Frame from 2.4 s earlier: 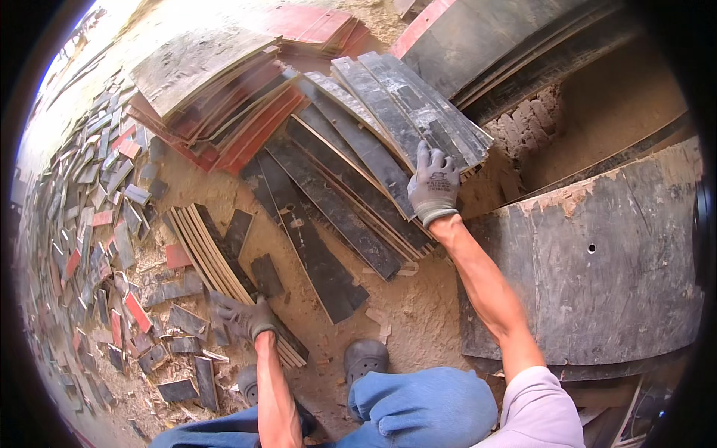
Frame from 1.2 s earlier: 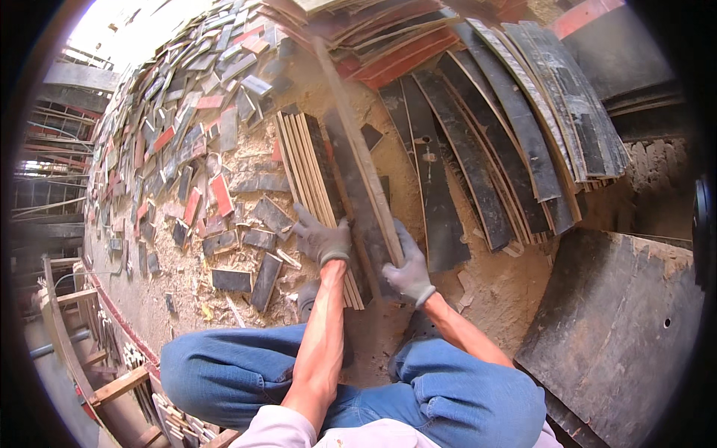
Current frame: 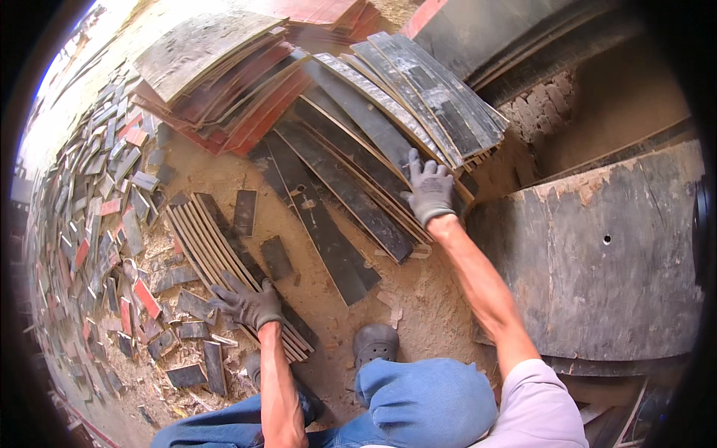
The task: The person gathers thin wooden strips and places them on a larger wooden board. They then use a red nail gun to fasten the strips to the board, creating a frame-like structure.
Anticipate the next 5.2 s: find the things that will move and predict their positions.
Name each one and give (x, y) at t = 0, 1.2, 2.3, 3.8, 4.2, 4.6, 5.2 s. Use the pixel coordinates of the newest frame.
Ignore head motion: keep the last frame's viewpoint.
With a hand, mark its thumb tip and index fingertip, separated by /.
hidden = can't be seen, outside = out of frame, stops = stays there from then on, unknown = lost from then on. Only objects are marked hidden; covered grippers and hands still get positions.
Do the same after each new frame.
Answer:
long scuffed black plywood strip: hidden hidden hidden (370, 161) (358, 180) (326, 211) (316, 228)
left hand: (263, 283)/(220, 272) (271, 271)/(220, 271) (272, 271)/(221, 270) (286, 270)/(268, 245) stops
right hand: (399, 199)/(417, 152) (369, 221)/(399, 169) (389, 238)/(394, 192) (415, 199)/(429, 168) (383, 226)/(395, 204) (357, 262)/(368, 233) (353, 253)/(360, 252)

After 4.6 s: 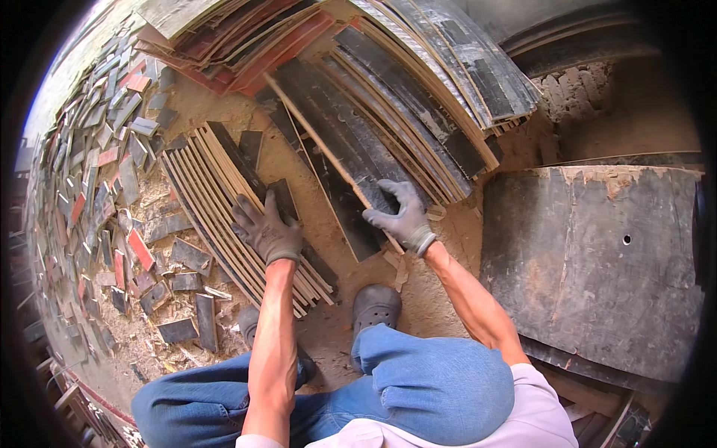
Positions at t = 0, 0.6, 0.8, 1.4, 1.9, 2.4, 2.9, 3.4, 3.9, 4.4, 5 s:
long scuffed black plywood strip: (336, 157) (324, 175) (321, 170) (361, 165) (356, 167) (327, 175) (282, 202) (284, 202) (286, 194) (311, 172) (323, 159)
long black plywood strip: hidden (336, 126) (336, 126) (345, 170) (337, 172) (317, 181) (277, 208) (272, 212) (265, 209) (271, 205) hidden
long black plywood strip: hidden hidden hidden hidden hidden hidden hidden hidden hidden (429, 114) (410, 89)
left hand: (286, 220)/(268, 192) (287, 219)/(270, 191) (285, 220)/(267, 193) (286, 218)/(269, 191) (284, 219)/(269, 192) (285, 221)/(263, 193) (270, 207)/(264, 198) (291, 198)/(263, 202) (294, 200)/(268, 198) (280, 211)/(255, 193) (280, 214)/(253, 194)
right hand: (366, 216)/(381, 185) (362, 205)/(369, 205) (370, 206)/(363, 212) (386, 203)/(369, 211) (381, 212)/(367, 219) (339, 238)/(353, 220) (311, 236)/(300, 239) (307, 248)/(314, 235) (318, 248)/(327, 249) (346, 251)/(340, 245) (445, 154)/(468, 133)

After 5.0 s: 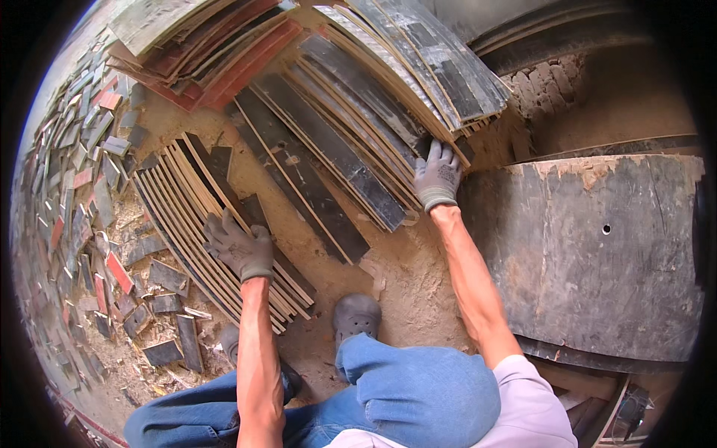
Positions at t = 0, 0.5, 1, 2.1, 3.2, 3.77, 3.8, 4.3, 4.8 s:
bundle of thin plywood strips: (215, 233) (215, 233) (215, 233) (193, 270) (186, 275) (184, 278) (184, 277) (182, 264) (193, 266)
long black plywood strip: (375, 95) (369, 91) (248, 174) hidden hidden hidden hidden hidden hidden
left hand: (251, 230)/(223, 212) (255, 228)/(222, 213) (256, 225)/(218, 216) (197, 310)/(189, 304) (202, 295)/(165, 315) (216, 282)/(163, 306) (217, 281)/(163, 305) (206, 278)/(164, 289) (226, 253)/(225, 243)
right hand: (413, 159)/(435, 136) (423, 155)/(436, 142) (324, 239)/(325, 224) (224, 268)/(230, 237) (222, 269)/(228, 239) (226, 272)/(231, 239) (227, 272)/(232, 239) (226, 280)/(222, 252) (373, 176)/(394, 156)

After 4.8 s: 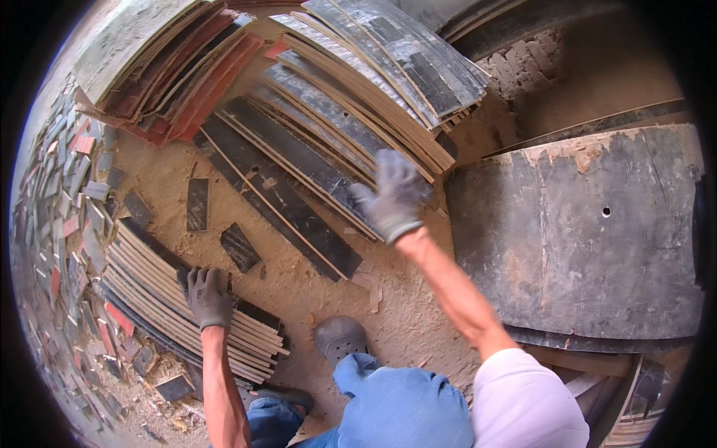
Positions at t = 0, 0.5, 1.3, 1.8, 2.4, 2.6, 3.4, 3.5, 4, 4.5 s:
dark pale-edged plywood strips: (336, 118) (343, 115) (329, 145) (216, 275) hidden hidden hidden hidden hidden hidden
pair of grey-stained plywood strips: hidden hidden hidden (332, 143) (323, 132) (330, 131) (325, 144) (324, 148) (223, 225) (204, 263)
left hand: (220, 284)/(217, 273) (219, 275)/(216, 265) (212, 284)/(200, 251) (231, 278)/(228, 274) (229, 279)/(229, 270) (227, 281)/(225, 268) (227, 279)/(225, 263) (228, 279)/(225, 263) (226, 278)/(195, 250) (179, 315)/(152, 332)
right hand: (356, 187)/(376, 163) (405, 175)/(407, 161) (380, 211)/(373, 197) (275, 282)/(272, 267) (396, 186)/(394, 156) (394, 184)/(397, 154) (379, 213)/(395, 171) (378, 216)/(391, 173) (312, 292)/(311, 233) (263, 310)/(256, 272)

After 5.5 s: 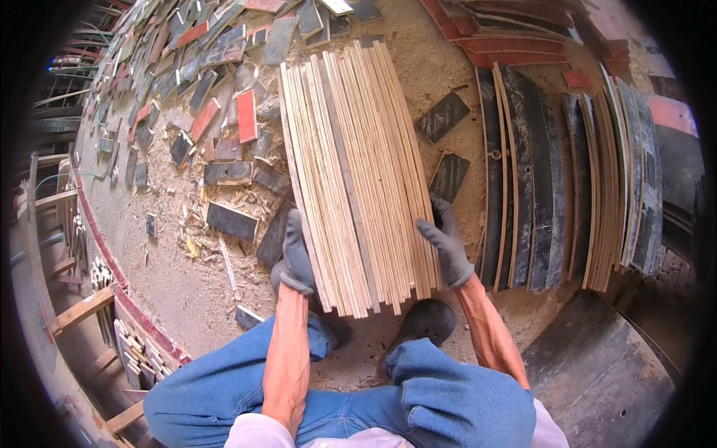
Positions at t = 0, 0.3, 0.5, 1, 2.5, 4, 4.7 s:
bundle of thin plywood strips: (356, 179) (374, 173) (327, 195) hidden (53, 363) hidden (55, 363)
left hand: (294, 217)/(321, 203) (324, 209)/(350, 202) (304, 249)/(340, 244) unknown
right hand: (415, 222)/(428, 192) (428, 209)/(451, 149) (442, 254)/(451, 150) unknown

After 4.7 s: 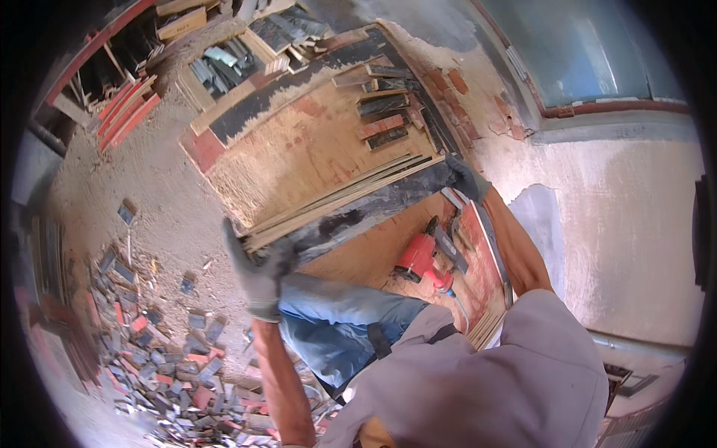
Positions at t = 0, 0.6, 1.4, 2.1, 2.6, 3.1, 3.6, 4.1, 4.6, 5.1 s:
bundle of thin plywood strips: (347, 207) (348, 200) (350, 188) stops
pair of grey-stained plywood strips: (358, 213) (374, 210) (385, 229) (376, 218) (386, 217) (368, 224) (353, 200) (370, 196) stops
short dark plywood piece: hidden hidden (409, 126) (409, 126) (409, 126) (409, 126) (409, 126) (410, 125) (430, 137) (399, 162)
left hand: (280, 248)/(229, 219) (216, 245)/(225, 234) (248, 290)/(249, 274) (263, 274)/(266, 265) (283, 263)/(261, 250) (251, 288)/(246, 274) (224, 286)/(221, 273) (225, 285)/(191, 299) (387, 194)/(372, 156) (387, 182)/(383, 153)
right hand: (446, 161)/(438, 158) (414, 144)/(399, 143) (426, 174)/(415, 178) (414, 166)/(402, 163) (435, 163)/(422, 162) (407, 175)/(398, 166) (382, 147)/(369, 142) (409, 140)/(415, 132) (442, 140)/(444, 133) (416, 242)/(416, 219)

